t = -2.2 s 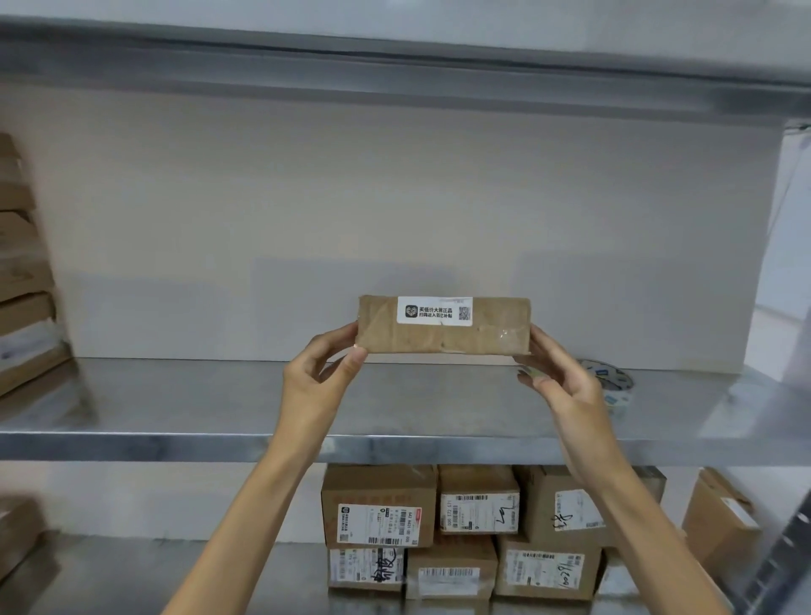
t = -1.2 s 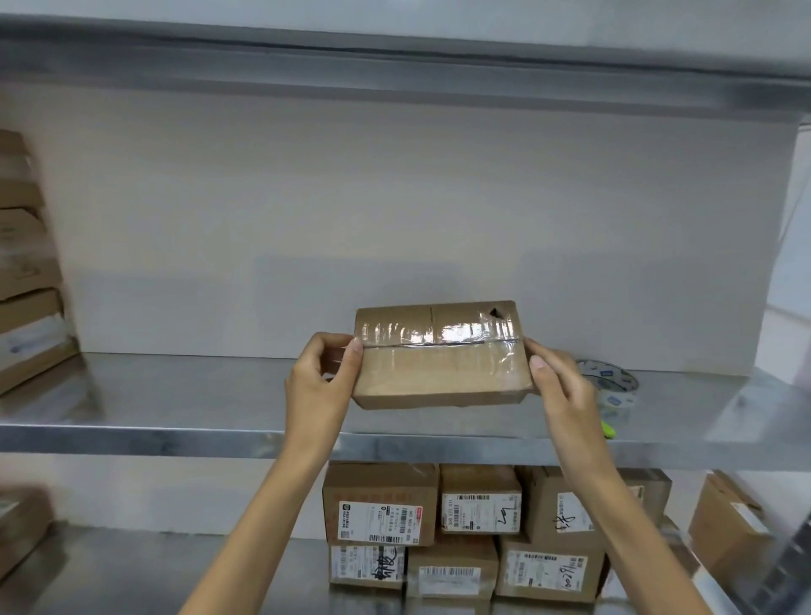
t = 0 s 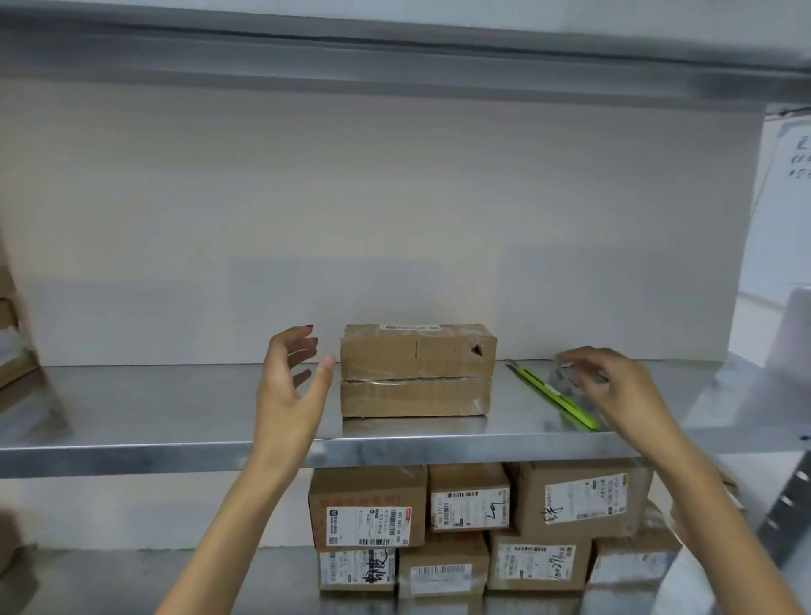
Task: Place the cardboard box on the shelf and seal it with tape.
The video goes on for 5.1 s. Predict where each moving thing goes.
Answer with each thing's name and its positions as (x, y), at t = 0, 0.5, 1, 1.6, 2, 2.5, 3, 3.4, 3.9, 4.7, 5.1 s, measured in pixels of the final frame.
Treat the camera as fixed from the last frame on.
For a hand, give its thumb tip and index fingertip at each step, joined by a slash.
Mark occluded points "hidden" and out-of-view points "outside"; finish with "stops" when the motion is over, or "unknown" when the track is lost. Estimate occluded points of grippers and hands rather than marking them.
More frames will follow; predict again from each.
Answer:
roll of clear tape: (579, 378) (590, 395) (551, 450) (535, 471) (582, 430) (532, 418) (511, 421) (505, 423) (505, 421) (516, 428) (509, 441)
left hand: (330, 354)/(311, 328) (327, 356)/(322, 327) (443, 354)/(447, 346) (483, 370)/(483, 375) (512, 319)/(515, 329) (484, 274)/(487, 277) (474, 289)/(477, 294) (472, 310)/(468, 315) (467, 317)/(474, 322) (467, 323)/(476, 327) (477, 303)/(477, 320)
right hand: (575, 373)/(558, 361) (575, 368)/(562, 378) (503, 393)/(508, 387) (480, 400)/(496, 365) (506, 391)/(524, 373) (492, 372)/(476, 413) (492, 382)/(471, 421) (488, 388)/(468, 425) (489, 385)/(471, 416) (497, 382)/(475, 409) (476, 397)/(455, 426)

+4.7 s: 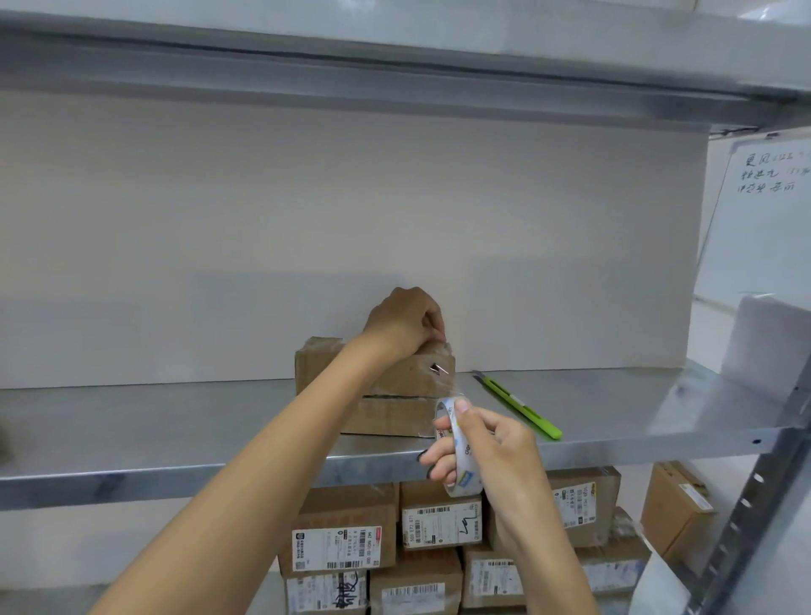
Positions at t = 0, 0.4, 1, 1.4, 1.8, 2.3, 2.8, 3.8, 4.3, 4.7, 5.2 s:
long cardboard box: (379, 388) (375, 391) (371, 391) (373, 395) (373, 392) (367, 400) (362, 454) (369, 454) (381, 451) (363, 447) (396, 430)
roll of clear tape: (459, 446) (443, 465) (442, 471) (446, 468) (444, 461) (468, 348) (402, 353) (468, 380) (462, 393) (445, 385) (410, 315)
left hand: (432, 336)/(440, 339) (439, 316)/(441, 333) (450, 343)/(412, 365) (446, 337)/(456, 338) (437, 360)/(453, 348) (405, 301)/(411, 314) (349, 366)/(359, 360) (345, 362)/(369, 365) (367, 359)/(394, 349) (401, 347)/(400, 371) (381, 324)/(393, 339)
right hand: (456, 396)/(434, 424) (434, 412)/(414, 443) (432, 418)/(411, 445) (439, 412)/(417, 443) (442, 412)/(415, 442) (474, 300)/(472, 346) (368, 315)/(378, 347) (423, 361)/(448, 374) (423, 376)/(438, 391) (407, 346)/(432, 385) (366, 274)/(387, 311)

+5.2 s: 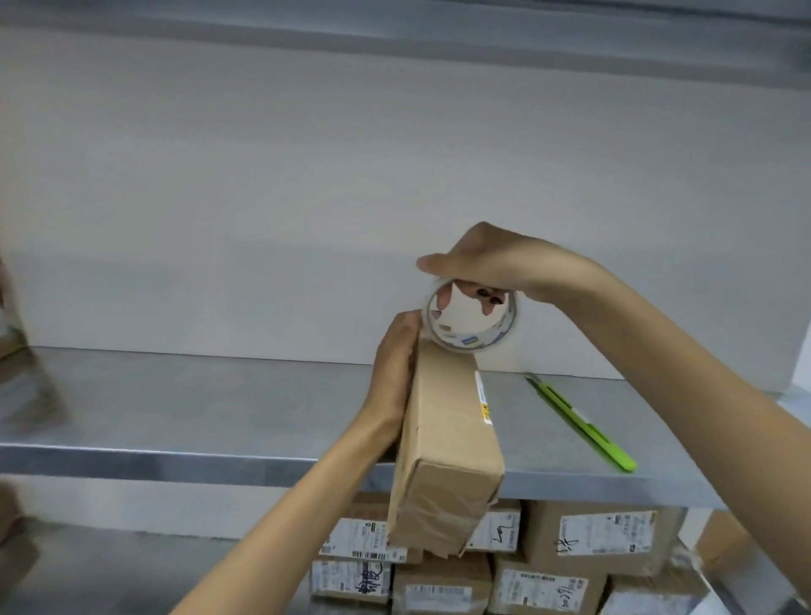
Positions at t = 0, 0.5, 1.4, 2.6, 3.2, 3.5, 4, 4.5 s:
long cardboard box: (445, 449) (441, 450) (430, 442) (395, 423) (419, 426) (404, 429) (423, 431) (421, 434)
roll of clear tape: (469, 312) (464, 307) (506, 367) (477, 360) (462, 325) (506, 343) (518, 369) (505, 387)
left hand: (432, 317)/(445, 336) (433, 355)/(442, 335) (413, 341)/(450, 317) (434, 334)/(446, 323) (424, 344)/(426, 323) (406, 347)/(419, 321) (406, 355)/(409, 320) (407, 339)/(405, 324)
right hand: (420, 259)/(442, 304) (446, 244)/(466, 300) (464, 336)/(512, 337) (452, 300)/(465, 340) (443, 278)/(458, 316) (465, 299)/(512, 318) (464, 345)/(513, 356) (455, 351)/(494, 374)

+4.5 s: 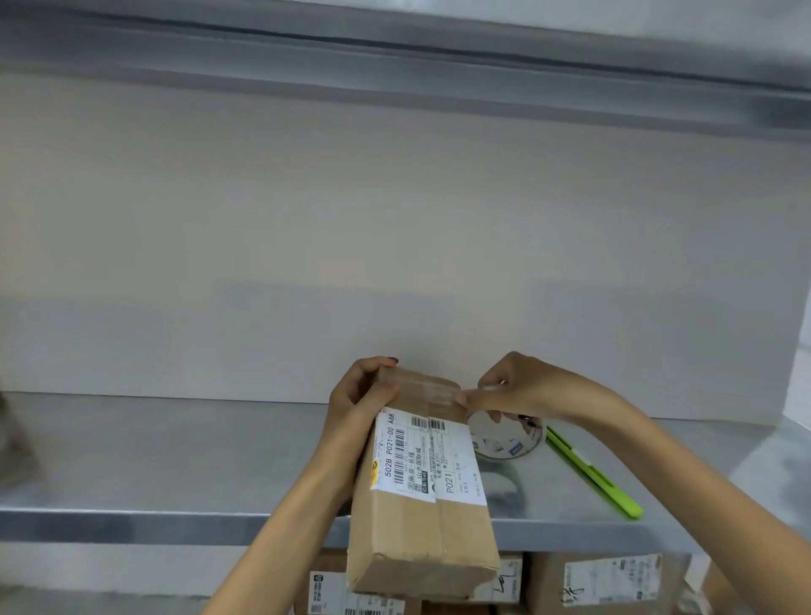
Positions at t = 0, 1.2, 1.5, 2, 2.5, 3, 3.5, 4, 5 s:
long cardboard box: (422, 487) (393, 496) (428, 491) (399, 495) (396, 492) (393, 480) (411, 493) (413, 497) (403, 502)
roll of clear tape: (506, 431) (498, 406) (457, 340) (449, 344) (495, 409) (481, 379) (447, 383) (456, 395) (439, 402)
green utility knife: (592, 472) (592, 472) (592, 472) (592, 472) (592, 472) (592, 472) (592, 472) (574, 457) (546, 434)
left hand: (404, 383)/(402, 366) (439, 371)/(437, 410) (416, 364)/(445, 380) (411, 411)/(415, 374) (396, 418)/(428, 366) (428, 395)/(448, 355) (397, 414)/(407, 376) (389, 417)/(402, 381) (374, 385)/(401, 389)
right hand: (452, 394)/(493, 417) (509, 347)/(519, 418) (450, 276)/(470, 321) (418, 290)/(463, 320) (461, 367)/(506, 380) (485, 323)/(485, 375) (437, 366)/(470, 394) (437, 409)/(466, 424) (551, 438)/(546, 410)

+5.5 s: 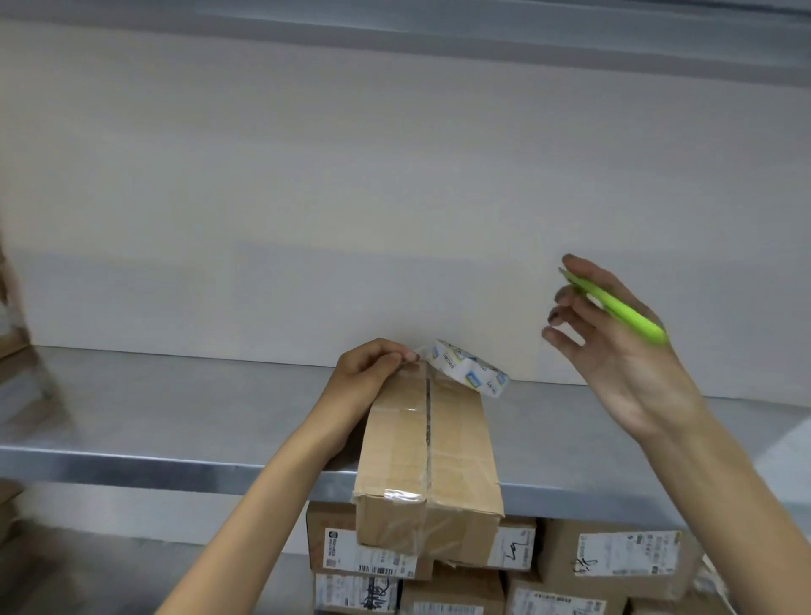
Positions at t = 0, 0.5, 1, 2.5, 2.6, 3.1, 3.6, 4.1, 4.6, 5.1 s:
roll of clear tape: (468, 368) (468, 368) (468, 368) (468, 368) (468, 368) (468, 368) (468, 368) (441, 350) (480, 329) (586, 398)
green utility knife: (615, 307) (486, 250) (454, 280) (434, 301) (428, 300) (482, 261) (529, 395) (534, 400) (540, 407) (540, 407)
left hand: (397, 355)/(416, 360) (402, 352)/(411, 359) (393, 344)/(405, 352) (401, 350)/(404, 360) (399, 350)/(403, 361) (400, 348)/(407, 357) (425, 361)/(408, 362) (404, 350)/(412, 363) stops
right hand: (572, 297)/(559, 261) (454, 258)/(452, 285) (426, 296)/(426, 315) (408, 316)/(416, 337) (406, 318)/(417, 340) (474, 270)/(479, 308) (521, 403)/(570, 430) (402, 351)/(407, 346) (445, 332)/(449, 336) (550, 395)/(554, 401)

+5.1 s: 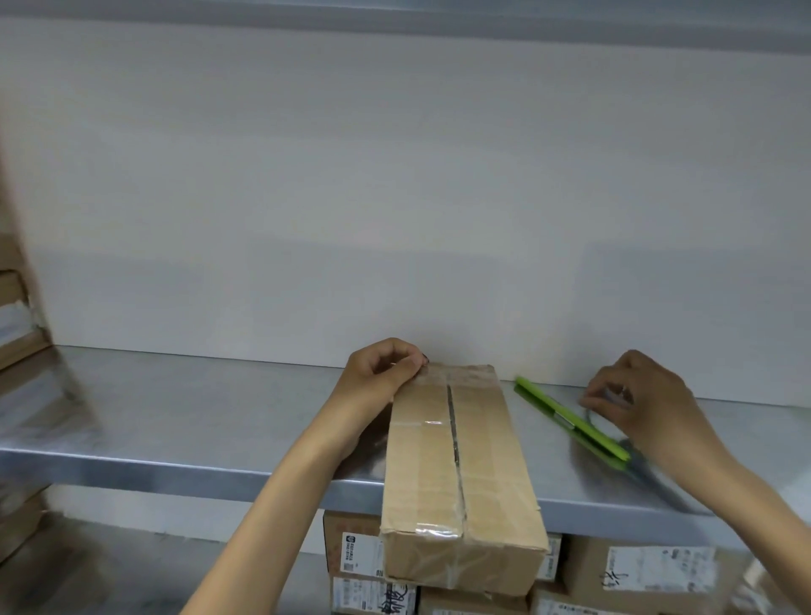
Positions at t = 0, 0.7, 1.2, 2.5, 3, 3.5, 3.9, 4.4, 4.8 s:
long cardboard box: (459, 482) (464, 481) (464, 481) (464, 481) (455, 481) (460, 492) (465, 483) (500, 449) (515, 463)
roll of clear tape: (621, 406) (634, 375) (541, 340) (557, 304) (629, 389) (624, 409) (624, 409) hidden hidden
left hand: (419, 356)/(429, 364) (434, 354)/(454, 344) (534, 285)/(535, 281) (511, 269)/(500, 281) (426, 345)/(444, 349) (416, 354)/(438, 382) (419, 351)/(421, 389) (421, 322)/(455, 326) (447, 331)/(466, 341)
right hand: (580, 401)/(585, 407) (598, 348)/(600, 357) (551, 285)/(520, 291) (509, 290)/(521, 277) (587, 376)/(599, 376) (428, 387)/(409, 353) (464, 382)/(455, 376) (447, 350)/(418, 337) (477, 354)/(469, 327)

